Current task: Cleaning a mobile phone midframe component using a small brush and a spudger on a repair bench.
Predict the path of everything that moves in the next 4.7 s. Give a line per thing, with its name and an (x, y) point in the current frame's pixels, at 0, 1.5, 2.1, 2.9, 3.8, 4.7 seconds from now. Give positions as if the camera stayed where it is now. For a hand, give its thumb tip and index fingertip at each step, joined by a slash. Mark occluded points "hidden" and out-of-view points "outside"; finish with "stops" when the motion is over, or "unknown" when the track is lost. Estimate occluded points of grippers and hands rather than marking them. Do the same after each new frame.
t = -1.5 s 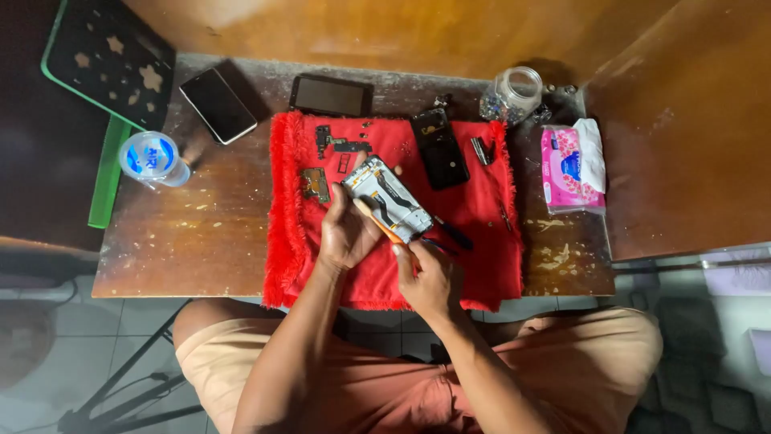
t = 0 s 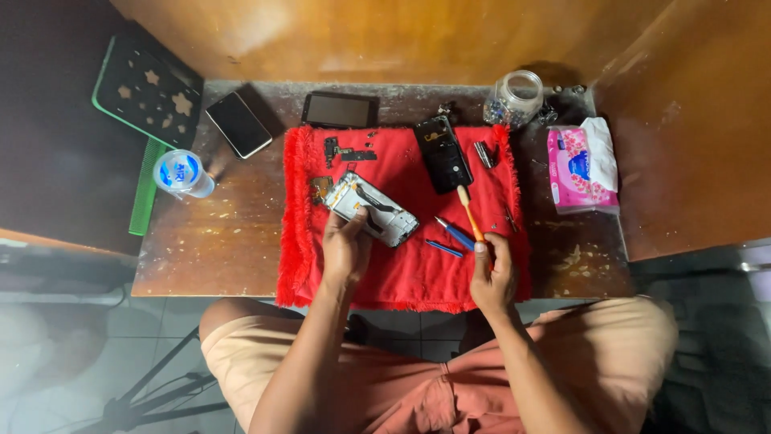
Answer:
silver phone midframe: (372, 210) (393, 218) (385, 222) stops
orange toothbrush: (471, 218) (469, 216) (460, 215) (474, 222) (396, 218) (411, 222)
small phone circuit board: (320, 189) (320, 189) (310, 195) (333, 172) (379, 192) (391, 199)
left hand: (366, 208)/(357, 195) (374, 238)/(377, 235) (349, 210)/(346, 201) (341, 195)/(337, 150) (350, 175)/(387, 153) (334, 172)/(409, 163)
right hand: (481, 246)/(483, 238) (480, 242)/(481, 236) (474, 241)/(475, 233) (484, 245)/(486, 238) (414, 245)/(415, 235) (431, 250)/(429, 242)

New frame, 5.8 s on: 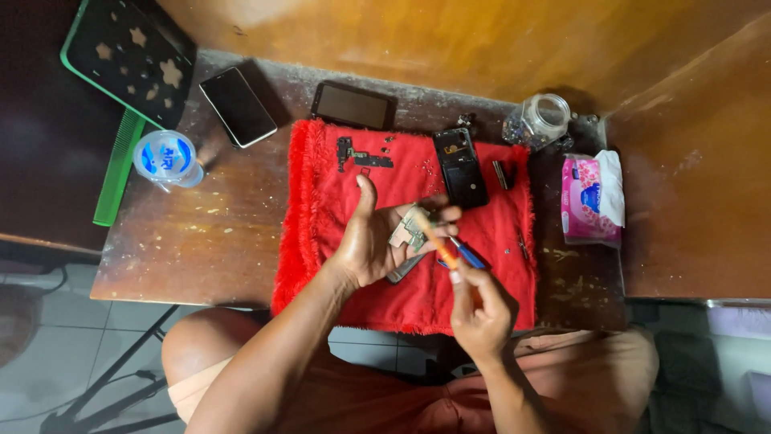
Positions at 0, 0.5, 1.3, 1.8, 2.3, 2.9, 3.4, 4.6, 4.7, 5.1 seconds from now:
orange toothbrush: (440, 247) (430, 259) (418, 261) (418, 265) (429, 253) (422, 251) (434, 244) (430, 243) (421, 249) (421, 250)
small phone circuit board: (412, 229) (395, 240) (399, 242) (401, 240) (405, 230) (411, 226) (408, 230) stops
left hand: (358, 177)/(449, 200) (347, 165)/(438, 232) (359, 170)/(442, 233) (359, 170)/(441, 225) (353, 171)/(439, 209) (354, 176)/(443, 202) (349, 177)/(441, 203) (373, 192)/(418, 187) stops
right hand: (460, 276)/(457, 272) (451, 288)/(451, 281) (443, 294)/(440, 284) (440, 291)/(438, 287) (452, 282)/(451, 277) (445, 280)/(444, 275) (450, 277)/(451, 268) (447, 274)/(449, 263) (438, 278)/(440, 266) (439, 280)/(440, 268)

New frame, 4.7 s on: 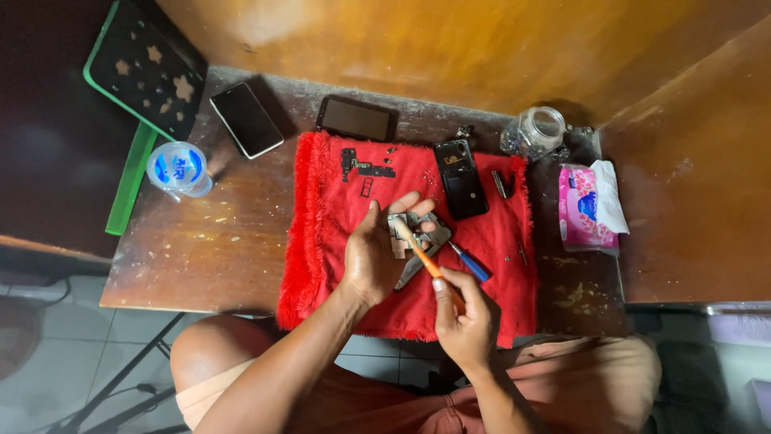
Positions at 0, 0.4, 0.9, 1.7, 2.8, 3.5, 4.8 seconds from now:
small phone circuit board: (407, 233) (407, 233) (406, 232) (408, 236) (416, 238) (417, 235) (427, 227)
left hand: (376, 201)/(419, 197) (374, 200)/(420, 197) (374, 201)/(421, 199) (370, 201)/(419, 210) (362, 198)/(426, 217) (365, 198)/(425, 207) (359, 204)/(427, 199)

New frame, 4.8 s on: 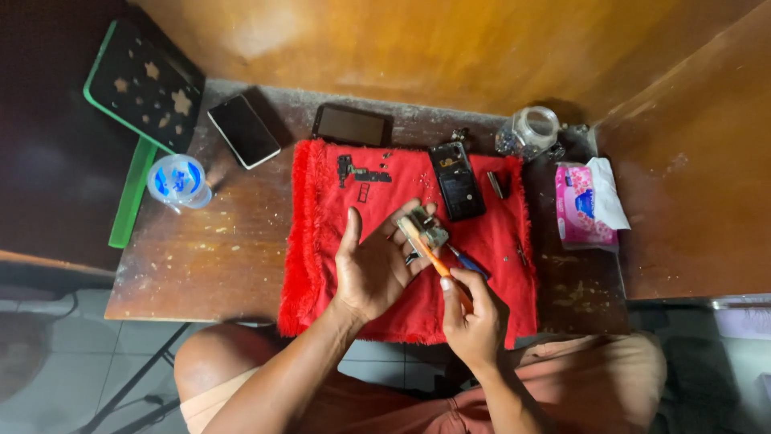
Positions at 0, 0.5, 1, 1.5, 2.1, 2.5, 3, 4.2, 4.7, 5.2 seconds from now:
small phone circuit board: (420, 229) (420, 231) (416, 234) (411, 230) (404, 231) (401, 229) stops
left hand: (352, 209)/(420, 202) (353, 208)/(420, 201) (348, 209)/(415, 205) (344, 207)/(409, 201) (340, 208)/(402, 206) (336, 205)/(400, 203) (333, 204)/(397, 203) (326, 206)/(393, 202) (325, 204)/(393, 201) (330, 205)/(397, 206)

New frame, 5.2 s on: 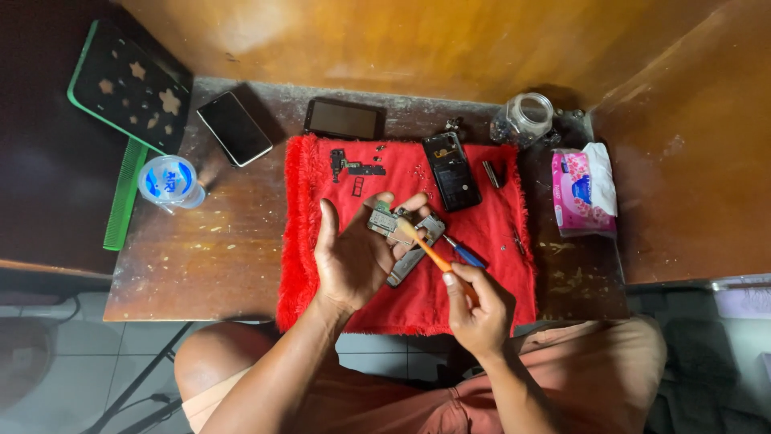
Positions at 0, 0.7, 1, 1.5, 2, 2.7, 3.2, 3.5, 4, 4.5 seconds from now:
small phone circuit board: (390, 225) (393, 227) (396, 226) (401, 228) (406, 231) (403, 232) (390, 223) (388, 224) (389, 225) (396, 228)
left hand: (323, 200)/(391, 199) (317, 194)/(396, 195) (321, 192)/(403, 196) (327, 191)/(410, 196) (336, 191)/(422, 203) (325, 193)/(418, 199) (305, 192)/(400, 191) (304, 189)/(402, 192) (305, 189)/(403, 194) (314, 190)/(411, 195)
right hand: (451, 279)/(452, 270) (463, 270)/(464, 264) (459, 271)/(459, 268) (458, 272)/(460, 269) (456, 270)/(458, 267) (449, 264)/(451, 261) (449, 274)/(451, 270) (454, 274)/(456, 268) (462, 267)/(463, 264) (460, 271)/(463, 269)

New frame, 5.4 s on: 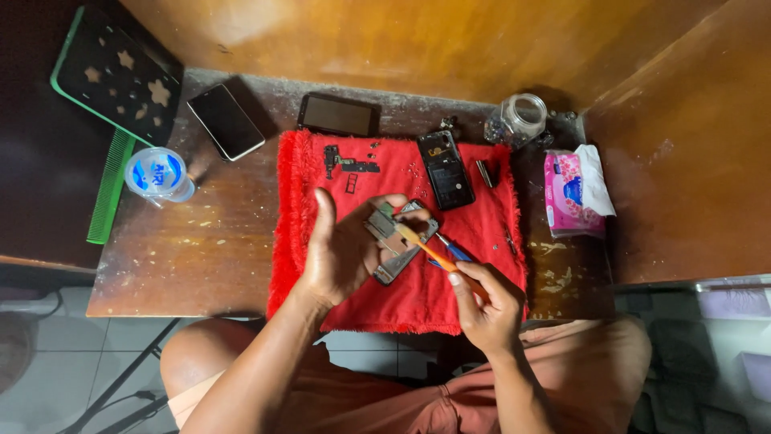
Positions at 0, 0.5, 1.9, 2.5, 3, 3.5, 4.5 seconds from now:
orange toothbrush: (431, 252) (417, 236) (422, 247) (427, 252) (427, 251) (410, 255) (407, 244)
right hand: (449, 273)/(451, 269) (436, 260)/(438, 255) (441, 270)/(443, 267) (450, 278)/(451, 270) (450, 279)/(450, 270) (437, 282)/(436, 271) (425, 269)/(429, 265)

